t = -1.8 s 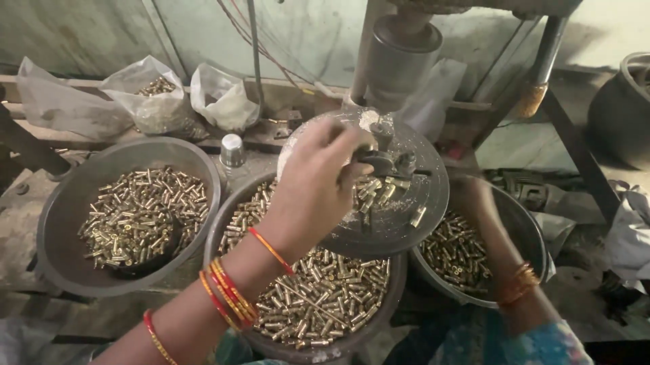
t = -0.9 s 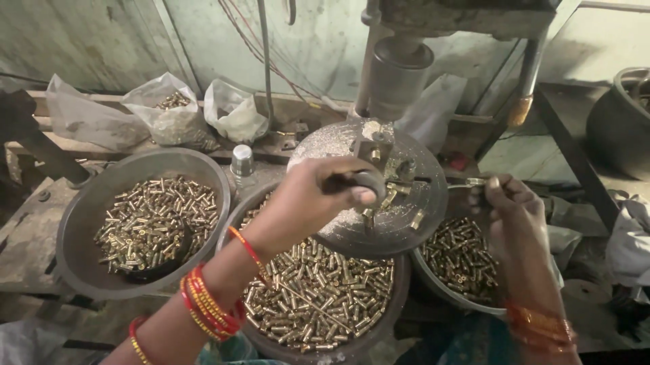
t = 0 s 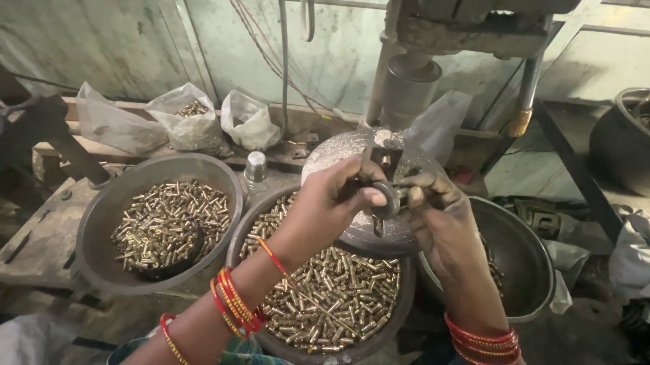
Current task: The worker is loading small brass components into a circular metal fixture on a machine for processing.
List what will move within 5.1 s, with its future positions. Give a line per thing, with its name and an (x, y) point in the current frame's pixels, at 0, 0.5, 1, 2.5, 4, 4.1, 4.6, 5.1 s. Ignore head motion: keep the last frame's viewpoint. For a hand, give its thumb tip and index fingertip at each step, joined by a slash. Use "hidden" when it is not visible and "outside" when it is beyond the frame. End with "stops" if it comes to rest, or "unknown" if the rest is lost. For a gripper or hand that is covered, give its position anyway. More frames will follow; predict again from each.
round metal disc holder: (383, 200) (349, 176) (375, 183) (392, 183) (314, 223) (304, 232) (276, 258) (284, 233)
handful of brass components: (382, 202) (382, 202) (382, 202) (382, 202) (329, 222) (320, 233) hidden hidden
left hand: (377, 195)/(380, 181) (341, 171)/(335, 160) (370, 185)/(368, 170) (390, 193)/(399, 175) (296, 224)/(314, 209) (284, 231)/(305, 216) (281, 254)/(287, 251) (267, 235)/(295, 209)
right hand: (414, 188)/(408, 183) (382, 161)/(389, 180) (397, 212)/(400, 194) (472, 180)/(469, 161) (337, 230)/(337, 204) (328, 245)/(328, 216) (329, 309)/(317, 291) (329, 316)/(329, 311)

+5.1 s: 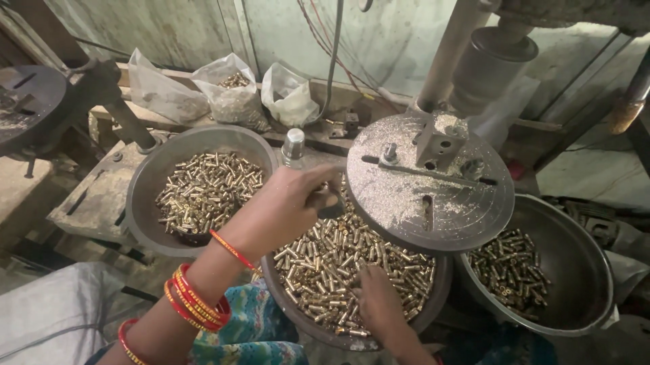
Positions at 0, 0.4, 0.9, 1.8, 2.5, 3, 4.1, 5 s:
round metal disc holder: (328, 202) (339, 185) (357, 156) (362, 150) (419, 193) (431, 183) (457, 204) (464, 157)
left hand: (311, 202)/(342, 177) (332, 175)/(341, 164) (353, 146)/(351, 132) (357, 141)/(355, 130) (427, 203)/(419, 183) (441, 190)/(432, 175) (463, 218)/(474, 196) (433, 170)/(469, 144)
right hand: (359, 290)/(358, 286) (363, 287)/(360, 281) (351, 283)/(356, 273) (323, 231)/(324, 219) (494, 275)/(485, 265) (476, 273)/(465, 254) (490, 205)/(481, 199) (481, 191)/(478, 174)

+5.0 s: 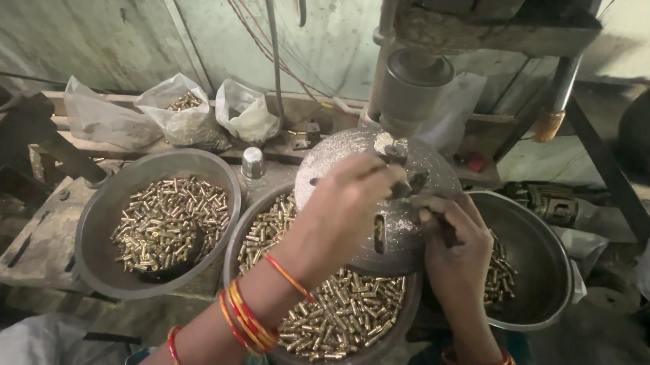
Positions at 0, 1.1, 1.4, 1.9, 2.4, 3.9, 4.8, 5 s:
round metal disc holder: (398, 185) (390, 186) (388, 181) (389, 188) (387, 181) (368, 191) (393, 189) (384, 182)
small brass component: hidden hidden hidden hidden hidden (392, 192) (388, 172) (387, 167)
left hand: (370, 198)/(400, 171) (366, 196)/(365, 146) (378, 178)/(361, 112) (375, 187)/(366, 124) (378, 184)/(386, 163) (361, 191)/(371, 185) (373, 194)/(386, 174) (378, 182)/(354, 132)
right hand: (423, 211)/(419, 195) (425, 219)/(415, 202) (483, 180)/(504, 163) (522, 47)/(533, 30) (477, 168)/(477, 162) (404, 203)/(405, 193) (413, 213)/(409, 195) (431, 204)/(441, 188)

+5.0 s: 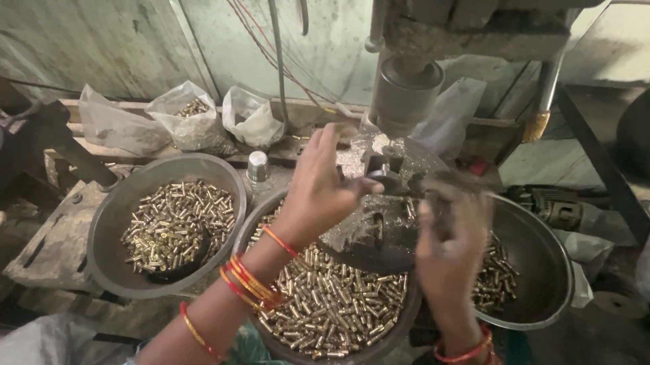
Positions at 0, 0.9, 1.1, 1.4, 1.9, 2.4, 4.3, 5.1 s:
round metal disc holder: (382, 184) (385, 196) (389, 189) (392, 192) (351, 205) (374, 209) (384, 197) (360, 204)
steel feed lever with brass tip: (545, 91) (558, 89) (568, 95) stops
small brass component: hidden hidden hidden hidden (485, 196) (399, 207) (386, 181) hidden
left hand: (376, 183)/(353, 135) (372, 193)/(355, 149) (382, 195)/(390, 172) (387, 199)/(400, 174) (356, 215)/(355, 189) (371, 215)/(389, 193) (375, 191)/(352, 156) (365, 214)/(366, 188)
right hand: (429, 205)/(438, 189) (529, 94)/(561, 80) (478, 194)/(481, 189) (426, 232)/(423, 231) (488, 205)/(485, 191) (411, 211)/(412, 198) (536, 63)/(554, 50) (439, 233)/(436, 223)

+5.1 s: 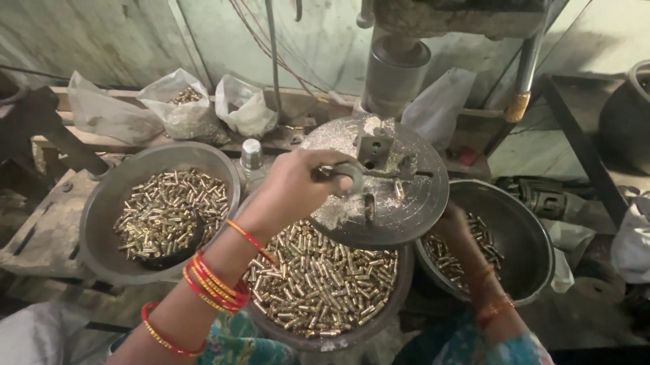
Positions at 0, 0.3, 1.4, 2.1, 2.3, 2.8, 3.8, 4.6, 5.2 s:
round metal disc holder: (346, 178) (354, 173) (375, 164) (372, 179) (376, 179) (376, 173) (371, 182) (371, 164) (380, 176)
small brass component: hidden (452, 179) (375, 147) (373, 164) (377, 165) hidden hidden hidden hidden
small brass component: hidden hidden hidden hidden hidden hidden (399, 179) (371, 149) (379, 162)
left hand: (351, 186)/(352, 164) (353, 174)/(366, 159) (365, 164)/(355, 132) (347, 175)/(353, 127) (357, 176)/(349, 127) (373, 181)/(379, 158) (373, 188)/(389, 169) (359, 166)/(347, 130) (354, 183)/(363, 112)
right hand: (425, 215)/(422, 206) (457, 185)/(460, 171) (411, 184)/(400, 174) (523, 37)/(520, 18) (499, 52)/(515, 34) (425, 225)/(423, 223) (413, 196)/(414, 176) (411, 182)/(406, 165) (522, 45)/(536, 42)

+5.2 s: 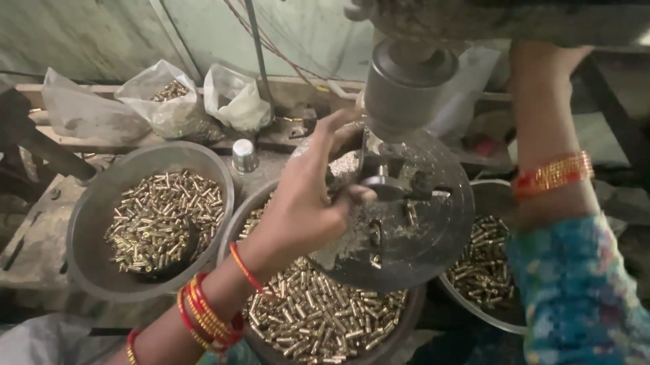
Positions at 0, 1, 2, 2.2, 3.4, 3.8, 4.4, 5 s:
round metal disc holder: (384, 187) (337, 186) (368, 169) (376, 172) (370, 167) (378, 178) (339, 188) (363, 187)
small brass component: hidden hidden (376, 150) hidden hidden hidden (367, 201) hidden
small brass component: hidden hidden hidden hidden hidden hidden (465, 182) (394, 182)
left hand: (355, 194)/(362, 114) (341, 193)/(340, 168) (366, 180)/(367, 156) (374, 175)/(373, 154) (365, 174)/(372, 150) (383, 185)/(386, 157) (348, 194)/(347, 166) (363, 191)/(383, 167)
right hand: (537, 23)/(552, 19) (430, 208)/(422, 208) (416, 192)/(412, 171) (418, 201)/(404, 188) (491, 103)/(503, 94) (431, 218)/(426, 211) (471, 194)/(476, 183) (405, 178)/(405, 166)

